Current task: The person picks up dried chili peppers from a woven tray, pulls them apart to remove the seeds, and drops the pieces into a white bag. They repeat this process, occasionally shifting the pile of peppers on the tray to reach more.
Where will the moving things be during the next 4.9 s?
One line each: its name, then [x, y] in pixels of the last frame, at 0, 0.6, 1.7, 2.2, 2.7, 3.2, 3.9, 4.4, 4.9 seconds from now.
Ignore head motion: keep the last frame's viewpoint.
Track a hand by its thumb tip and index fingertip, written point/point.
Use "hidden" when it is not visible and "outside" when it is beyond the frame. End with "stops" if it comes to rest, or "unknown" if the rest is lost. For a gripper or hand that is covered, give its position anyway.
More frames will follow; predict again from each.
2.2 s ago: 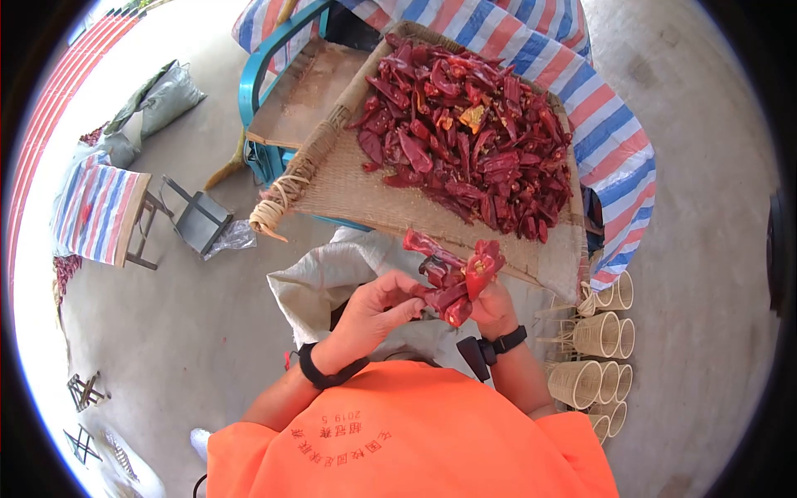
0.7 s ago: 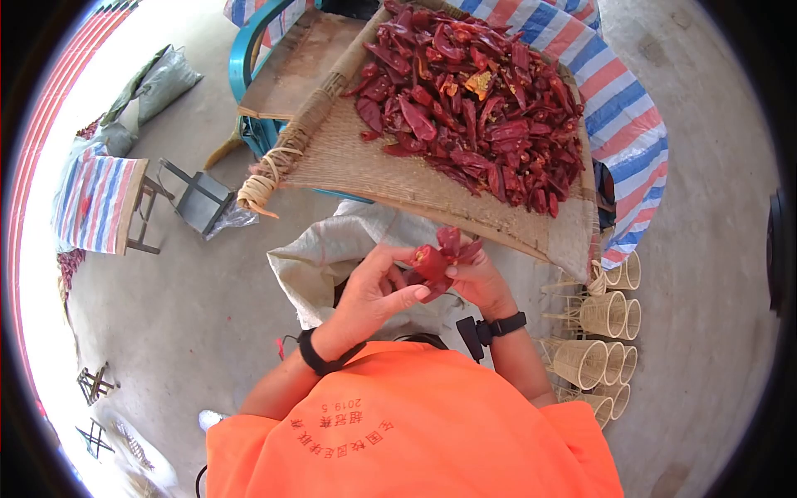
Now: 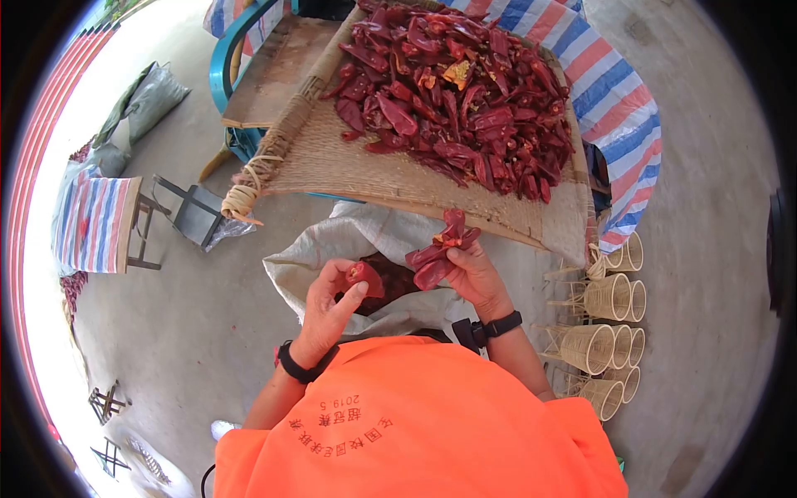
white woven bag: [361, 259] [361, 259] [361, 259] [361, 259] [361, 259] [361, 259] [377, 270] [368, 276] [341, 278]
handful of dried chili peppers: [442, 250] [429, 254] [411, 278] [395, 282] hidden hidden hidden hidden hidden
handful of dried chili peppers: hidden hidden hidden hidden hidden hidden hidden [469, 142] [506, 111]
left hand: [364, 285]/[362, 270] [403, 293]/[396, 260] [387, 299]/[388, 292] [353, 302]/[356, 287] [390, 273]/[392, 261] [394, 280]/[394, 268] [381, 348]/[372, 339] [351, 338]/[346, 315] [392, 291]/[400, 274]
right hand: [452, 251]/[444, 231] [441, 253]/[435, 235] [460, 244]/[432, 247] [415, 286]/[409, 282] [435, 314]/[430, 309] [463, 311]/[456, 303] [465, 151]/[490, 103] [472, 150]/[476, 134] [524, 106]/[518, 96]

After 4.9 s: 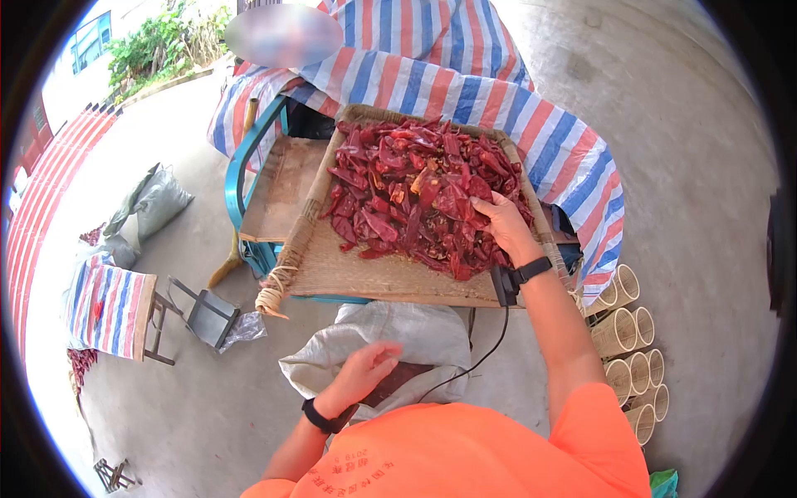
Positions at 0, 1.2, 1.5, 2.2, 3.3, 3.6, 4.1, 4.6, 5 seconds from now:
handful of dried chili peppers: [461, 205] [410, 316] [428, 284] [443, 280] [436, 274] [439, 259] [442, 268] [450, 252] [447, 247]
dried red chili pepper: hidden hidden hidden hidden [423, 294] [418, 285] [419, 310] [382, 377] hidden
left hand: [394, 362]/[399, 349] [392, 321]/[389, 318] [410, 281]/[404, 277] [384, 296]/[379, 288] [433, 295]/[420, 278] [413, 304]/[404, 293] [411, 322]/[412, 313] [377, 371]/[377, 369] [408, 345]/[406, 337]
right hand: [473, 198]/[468, 190] [425, 314]/[413, 306] [436, 286]/[423, 280] [448, 255]/[433, 254] [447, 254]/[432, 253] [452, 248]/[442, 249] [447, 248]/[437, 250] [457, 247]/[446, 250] [456, 247]/[449, 247]

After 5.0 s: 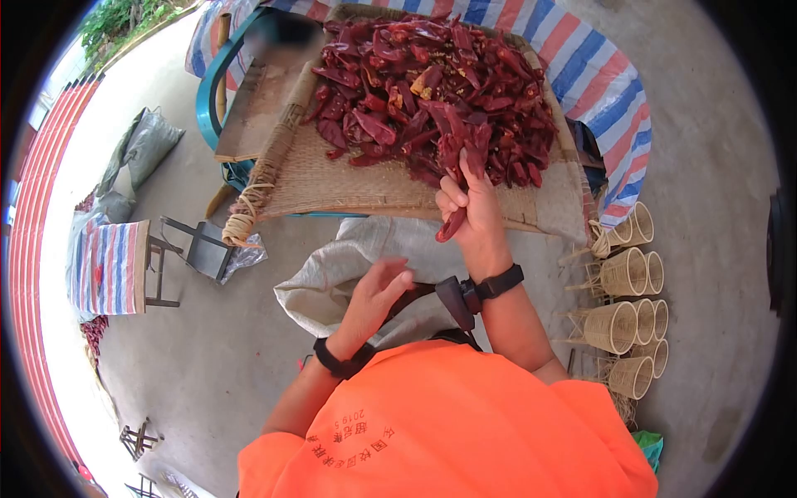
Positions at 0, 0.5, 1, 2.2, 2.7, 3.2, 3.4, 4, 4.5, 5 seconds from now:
handful of dried chili peppers: [458, 152] [453, 148] [449, 156] [413, 159] [348, 181] [330, 210] [354, 220] [354, 227] [392, 237] hidden
dried red chili pepper: [451, 225] [424, 263] hidden hidden hidden hidden hidden hidden hidden hidden
dried red chili pepper: hidden hidden hidden hidden [412, 163] [413, 240] hidden hidden hidden hidden
dried red chili pepper: hidden hidden hidden hidden hidden hidden hidden hidden [391, 225] [434, 244]
left hand: [408, 273]/[407, 262] [419, 281]/[411, 276] [418, 266]/[402, 233] [393, 139]/[393, 144] [330, 173]/[333, 170] [308, 205]/[307, 188] [341, 213]/[339, 194] [341, 212]/[344, 202] [390, 246]/[389, 233] [373, 259]/[372, 238]
right hand: [469, 152]/[460, 152] [459, 158]/[456, 154] [452, 166]/[450, 163] [447, 151]/[445, 142] [420, 166]/[426, 154] [442, 242]/[444, 224] [420, 249]/[422, 224] [423, 264]/[428, 245] [415, 243]/[420, 237] [444, 258]/[447, 250]

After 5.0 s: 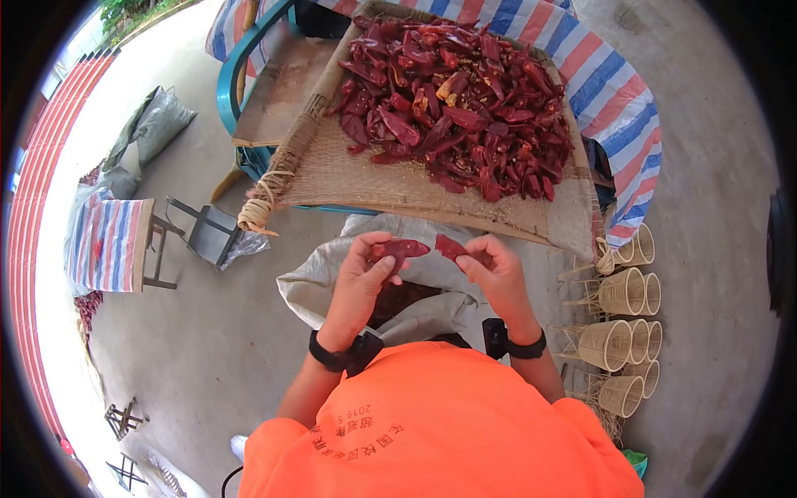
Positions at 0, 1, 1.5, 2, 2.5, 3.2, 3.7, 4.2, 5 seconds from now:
handful of dried chili peppers: hidden hidden hidden hidden [469, 127] [454, 240] [438, 256] [464, 253] [455, 249]
dried red chili pepper: [401, 249] [386, 296] hidden hidden hidden hidden hidden hidden hidden
dried red chili pepper: [451, 248] [427, 260] hidden hidden hidden hidden hidden hidden hidden
dried red chili pepper: hidden hidden hidden hidden hidden hidden hidden [442, 267] [421, 294]
left hand: [390, 257]/[390, 236] [382, 290]/[393, 266] [387, 311]/[391, 295] [398, 321]/[400, 304] [394, 298]/[398, 281] [430, 243]/[426, 224] [387, 256]/[391, 252] [387, 288]/[387, 288] [400, 296]/[407, 285]
right hand: [460, 262]/[464, 254] [451, 261]/[445, 257] [444, 196]/[451, 165] [400, 153]/[417, 131] [471, 136]/[477, 140] [466, 239]/[438, 232] [457, 253]/[439, 242] [474, 256]/[457, 243] [458, 266]/[443, 254]

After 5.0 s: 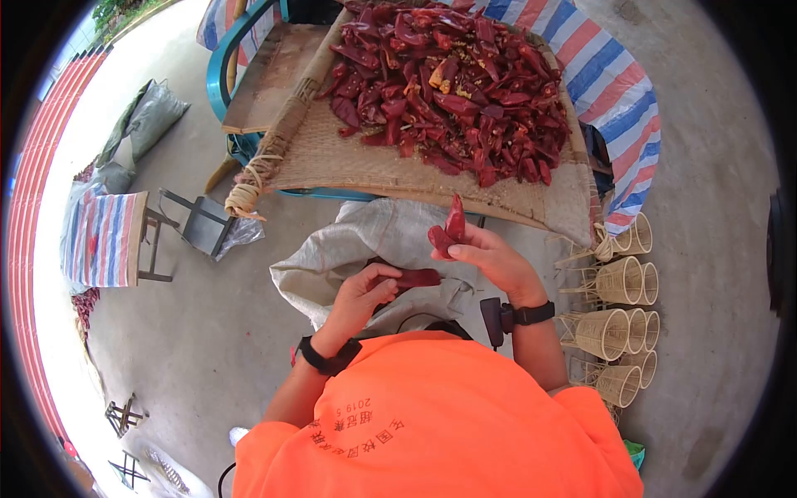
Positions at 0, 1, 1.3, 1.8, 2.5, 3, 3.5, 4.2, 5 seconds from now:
handful of dried chili peppers: hidden hidden hidden hidden hidden hidden hidden [402, 103] [467, 111]
dried red chili pepper: [415, 279] [394, 276] hidden hidden hidden hidden hidden hidden hidden
left hand: [393, 282]/[400, 270] [383, 299]/[376, 277] [384, 327]/[383, 309] [385, 334]/[375, 322] [373, 341]/[365, 339] [384, 339]/[387, 339] [378, 337]/[384, 336] [377, 342]/[381, 344] [424, 204]/[415, 168]
right hand: [452, 249]/[436, 237] [441, 258]/[433, 227] [482, 178]/[489, 148] [491, 169]/[488, 147] [470, 236]/[456, 214] [407, 279]/[399, 262] [407, 141]/[406, 89] [417, 99]/[399, 88] [479, 112]/[480, 101]

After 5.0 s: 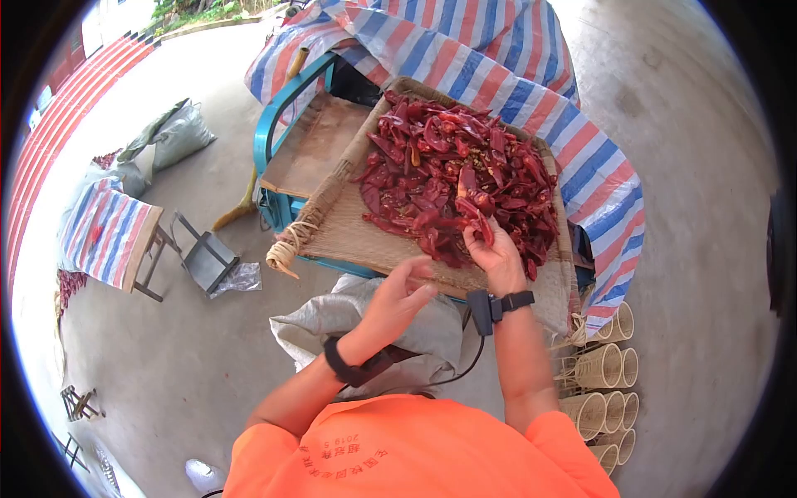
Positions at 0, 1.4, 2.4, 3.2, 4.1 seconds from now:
handful of dried chili peppers: [473, 214] [473, 249] [473, 287] [460, 287] [421, 327]
left hand: [432, 289]/[428, 260] [281, 332]/[277, 322] [401, 338]/[392, 324] [411, 333]/[411, 323] [369, 406]/[367, 404]
right hand: [483, 216]/[485, 206] [482, 249]/[485, 233] [477, 290]/[487, 270] [469, 292]/[469, 273] [427, 321]/[417, 321]

